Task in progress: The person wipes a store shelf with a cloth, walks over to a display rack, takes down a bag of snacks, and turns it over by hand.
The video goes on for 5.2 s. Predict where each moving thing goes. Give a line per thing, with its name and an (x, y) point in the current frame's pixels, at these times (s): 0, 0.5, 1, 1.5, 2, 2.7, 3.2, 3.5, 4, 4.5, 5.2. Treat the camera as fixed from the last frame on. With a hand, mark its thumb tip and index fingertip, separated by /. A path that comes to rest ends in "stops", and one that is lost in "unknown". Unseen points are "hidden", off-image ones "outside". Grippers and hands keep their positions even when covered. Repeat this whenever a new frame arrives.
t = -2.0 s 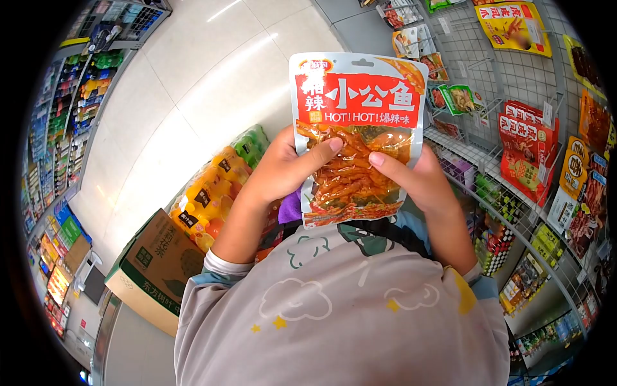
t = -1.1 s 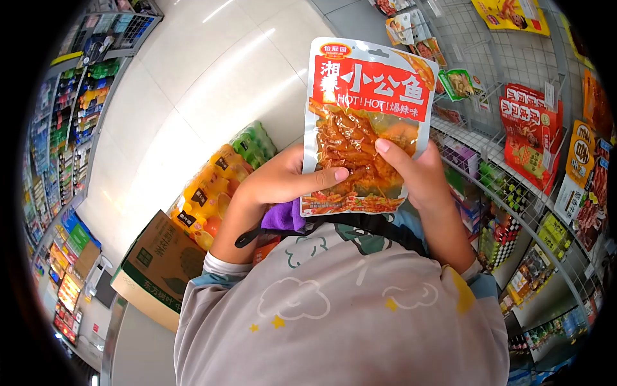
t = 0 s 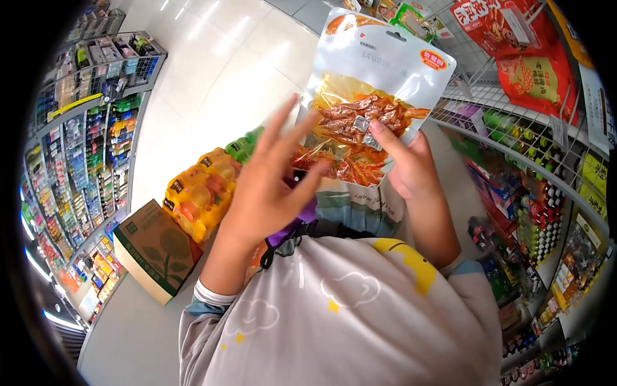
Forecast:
red and white spicy fish snack bag: (369, 98) (390, 143) (385, 168) (370, 138) (397, 163) (329, 196) (312, 194) (312, 194) (302, 195) (296, 202) (399, 182)
purple cloth with black trim: (294, 220) (282, 247) (317, 244) (337, 238) (360, 248) (290, 238) (288, 236) (287, 236) (279, 253) (275, 277) (327, 275)
left hand: (322, 170)/(315, 117) (319, 195)/(317, 172) (345, 188)/(343, 193) (348, 186)/(344, 180) (382, 212)/(387, 198) (312, 196)/(323, 190) (300, 197)/(310, 190) (300, 197)/(309, 190) (299, 222)/(307, 203) (299, 242)/(304, 211) (381, 235)/(380, 202)
right hand: (376, 123)/(372, 102) (399, 164)/(396, 138) (402, 187)/(393, 163) (374, 214)/(399, 156) (400, 187)/(394, 169) (342, 186)/(336, 183) (319, 197)/(321, 190) (321, 198)/(322, 190) (313, 208)/(312, 194) (328, 231)/(311, 205) (422, 227)/(405, 198)

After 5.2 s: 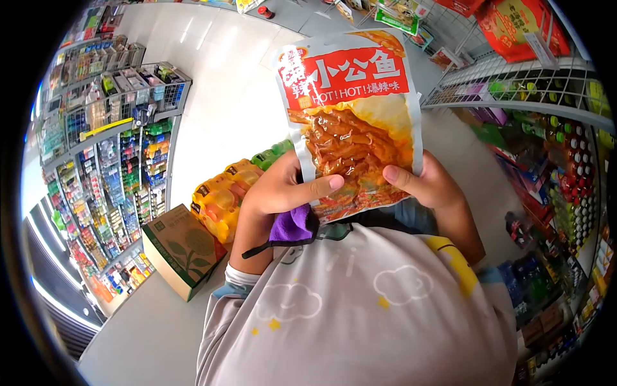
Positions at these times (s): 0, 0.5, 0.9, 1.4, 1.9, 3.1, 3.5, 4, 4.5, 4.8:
red and white spicy fish snack bag: (352, 125) (357, 126) (368, 137) (383, 130) (390, 146) (365, 159) (362, 158) (360, 163) (359, 152) (357, 148)
purple cloth with black trim: (290, 226) (308, 230) (311, 229) (319, 222) (316, 236) (315, 232) (314, 233) (311, 234) (311, 227) (300, 225)
left hand: (340, 180)/(345, 154) (346, 185)/(352, 175) (347, 171)/(356, 170) (353, 168)/(359, 166) (352, 191)/(352, 191) (344, 180)/(350, 169) (340, 179)/(346, 166) (337, 182)/(344, 166) (334, 171)/(341, 158) (329, 171)/(337, 157)
right hand: (388, 170)/(369, 145) (401, 164)/(383, 140) (407, 139)/(387, 126) (416, 140)/(400, 124) (409, 159)/(398, 130) (383, 180)/(373, 155) (383, 179)/(373, 153) (385, 182)/(371, 157) (387, 166)/(374, 153) (385, 166)/(374, 154)

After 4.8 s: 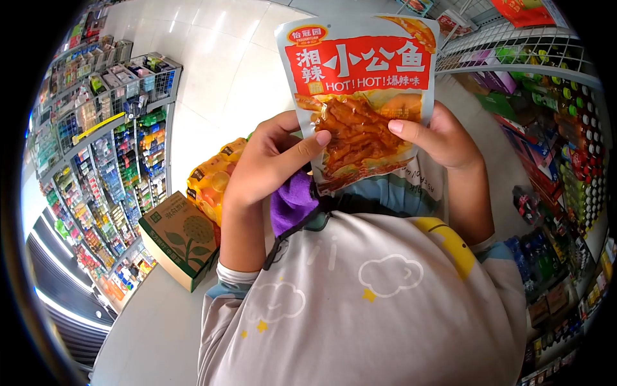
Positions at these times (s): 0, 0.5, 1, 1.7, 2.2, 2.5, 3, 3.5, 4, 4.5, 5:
red and white spicy fish snack bag: (360, 104) (329, 106) (290, 59) (241, 4) (275, 3) (274, 8) (284, 49) (276, 57) (254, 48) (248, 39) (250, 46)
purple cloth with black trim: (293, 203) (289, 187) (246, 149) (188, 78) (216, 67) (215, 71) (227, 82) (211, 89) (199, 88) stops
left hand: (325, 133)/(335, 116) (316, 120)/(320, 106) (263, 64)/(274, 51) (216, 16)/(233, 4) (246, 17)/(256, 13) (247, 23)/(256, 17) (269, 61)/(259, 55) (255, 63)/(259, 61) (237, 61)/(235, 57) (231, 53)/(220, 52) (231, 57)/(221, 57)
right hand: (395, 126)/(381, 111) (376, 124)/(363, 91) (487, 80)/outside (212, 62)/(235, 12) (270, 38)/(333, 10) (294, 16)/outside (296, 41)/(326, 35) (311, 42)/(321, 56) (276, 22)/(289, 44) (277, 22)/(286, 40) (280, 38)/(291, 39)

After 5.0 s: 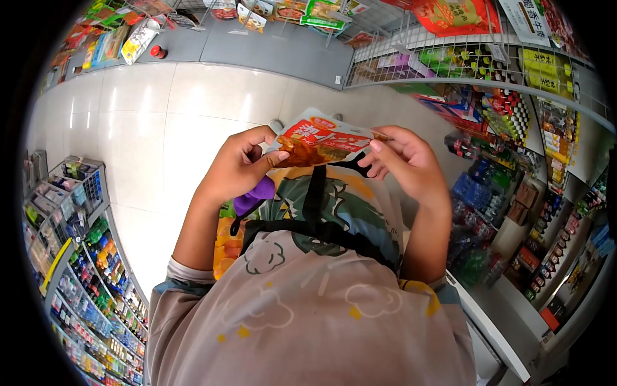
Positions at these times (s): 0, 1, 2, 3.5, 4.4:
red and white spicy fish snack bag: (321, 144) (339, 117) (354, 127) (325, 100) (291, 116)
purple cloth with black trim: (253, 198) (215, 184) hidden (264, 183) (236, 214)
left hand: (283, 154)/(271, 156) (233, 132)/(220, 77) (261, 179)/(199, 67) (292, 129)/(295, 121) (266, 159)/(277, 163)
right hand: (379, 143)/(367, 135) (382, 147)/(377, 142) (388, 152)/(383, 148) (366, 135)/(359, 117) (322, 145)/(317, 134)

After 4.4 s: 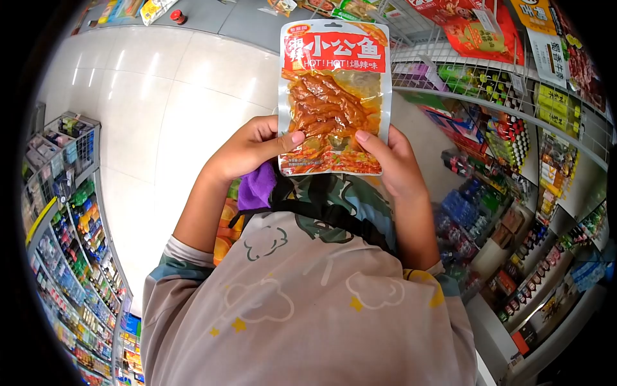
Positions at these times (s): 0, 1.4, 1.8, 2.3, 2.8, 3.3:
red and white spicy fish snack bag: (335, 98) (333, 116) (344, 110) (340, 119) (336, 123) (352, 104)
purple cloth with black trim: (256, 187) (261, 193) (273, 192) (268, 190) (273, 200) (252, 179)
left hand: (302, 135)/(309, 141) (306, 142)/(315, 139) (325, 138)/(331, 129) (319, 132)/(322, 134) (313, 131)/(319, 136) (316, 151)/(312, 134)
right hand: (360, 132)/(353, 121) (347, 136)/(339, 113) (352, 138)/(345, 116) (351, 140)/(342, 119) (351, 143)/(339, 122) (383, 135)/(377, 118)

